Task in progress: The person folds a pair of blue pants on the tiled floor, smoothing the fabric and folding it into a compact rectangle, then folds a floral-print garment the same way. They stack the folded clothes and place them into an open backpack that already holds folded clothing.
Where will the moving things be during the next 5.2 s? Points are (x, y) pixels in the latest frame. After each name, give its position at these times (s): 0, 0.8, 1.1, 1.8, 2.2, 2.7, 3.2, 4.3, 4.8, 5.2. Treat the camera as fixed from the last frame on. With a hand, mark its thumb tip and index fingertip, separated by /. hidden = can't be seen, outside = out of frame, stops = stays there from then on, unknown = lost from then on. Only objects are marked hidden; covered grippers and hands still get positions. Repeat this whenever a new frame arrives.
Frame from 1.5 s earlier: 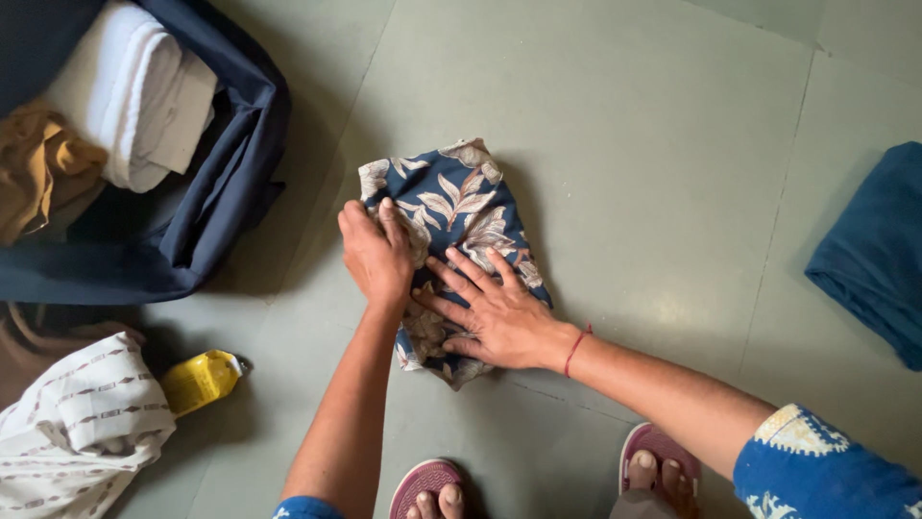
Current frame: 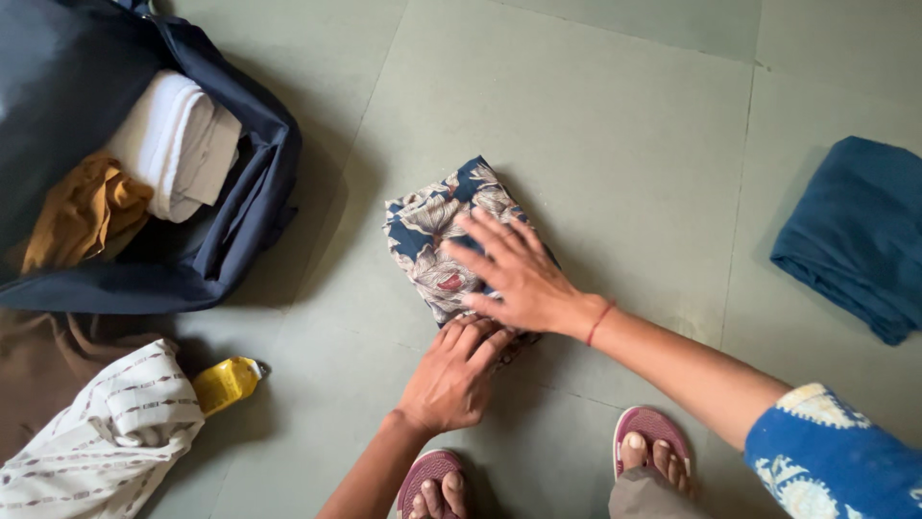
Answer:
floral-print garment: (461, 252) (472, 244) (480, 240) (476, 242) (475, 246) (471, 249) (467, 260) (473, 266) (497, 270) (518, 255)
left hand: (478, 381)/(505, 331) (476, 256)/(461, 220) (472, 223)/(451, 184) (469, 226)/(447, 186) (463, 224)/(443, 186) (461, 232)/(444, 190) (451, 256)/(438, 213) (439, 261)/(388, 251) (459, 246)/(451, 239) (489, 261)/(460, 237)
right hand: (467, 298)/(448, 245) (465, 280)/(450, 228) (466, 283)/(461, 226) (459, 299)/(457, 227) (463, 325)/(462, 245) (465, 321)/(464, 252) (488, 318)/(477, 238) (514, 252)/(540, 213) (532, 277)/(522, 254) (589, 229)/(589, 208)

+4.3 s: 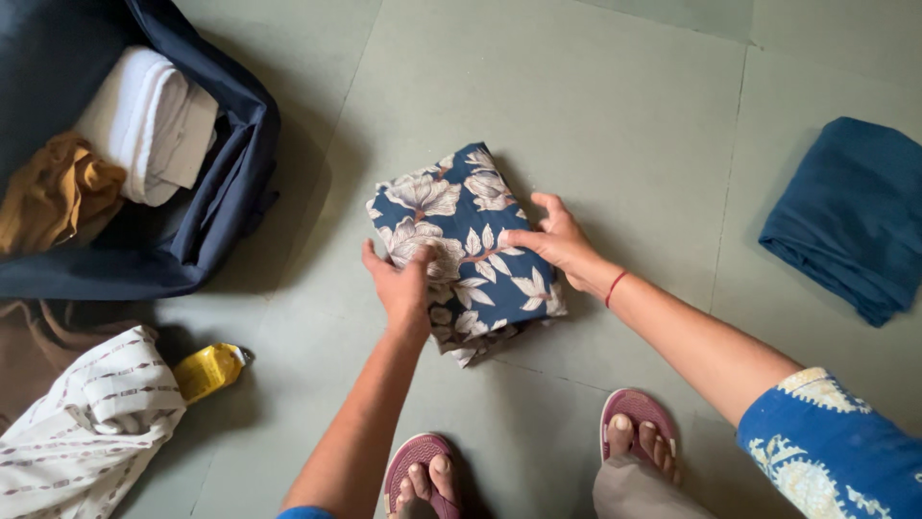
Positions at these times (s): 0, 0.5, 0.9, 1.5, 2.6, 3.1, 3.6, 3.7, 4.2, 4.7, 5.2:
floral-print garment: (464, 252) (487, 256) (508, 241) (505, 243) (457, 249) (430, 260) (413, 236) (416, 240) (398, 239) (392, 229) (382, 224)
folded blue pants: (847, 216) (847, 216) (847, 216) (866, 199) (616, 199) (599, 212) (568, 219) (558, 222) (552, 222) (548, 205) (548, 205)
left hand: (429, 248)/(378, 238) (449, 232)/(442, 225) (479, 247)/(451, 224) (474, 250)/(467, 242) (420, 253)/(417, 244) (390, 266)/(382, 262) (370, 235)/(351, 231) (372, 238)/(346, 230) (357, 243)/(346, 241) (370, 235)/(354, 213) (359, 261)/(340, 254)
right hand: (504, 238)/(530, 199) (522, 262)/(513, 240) (579, 215)/(580, 194) (740, 246)/(765, 225) (547, 255)/(532, 248) (582, 227)/(587, 200) (579, 226)/(624, 169) (575, 223)/(621, 167) (576, 212)/(593, 211) (545, 189)/(575, 132) (448, 234)/(472, 194)

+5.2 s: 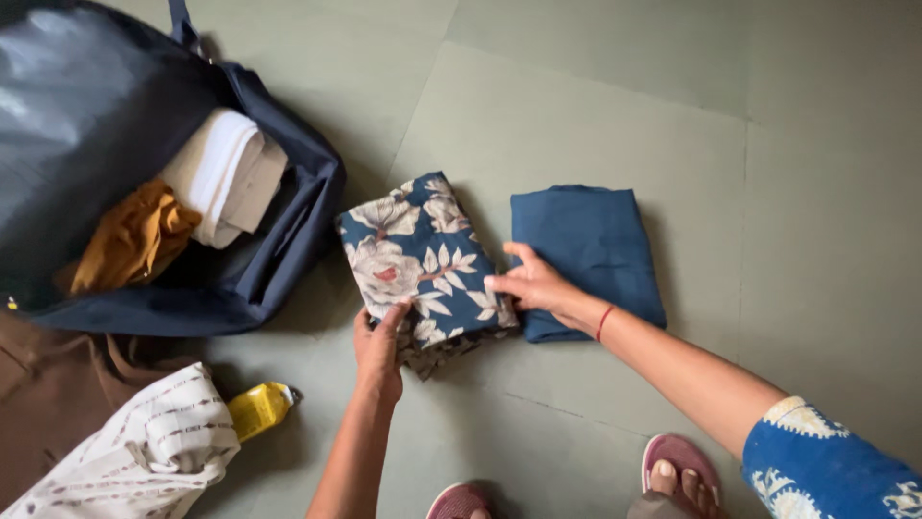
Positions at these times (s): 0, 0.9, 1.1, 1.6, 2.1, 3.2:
floral-print garment: (426, 270) (428, 256) (435, 270) (434, 233) (392, 155) (390, 206)
navy backpack: (144, 176) (144, 176) (144, 176) (137, 179) (265, 218) (296, 225)
left hand: (403, 304)/(383, 297) (457, 331)/(449, 291) (387, 303)/(385, 265) (299, 267)/(302, 261) (430, 327)/(428, 310) (262, 281)/(255, 227)
right hand: (490, 281)/(509, 244) (431, 276)/(436, 270) (444, 282)/(456, 267) (449, 244)/(457, 228) (436, 196)/(442, 172) (420, 269)/(407, 160)

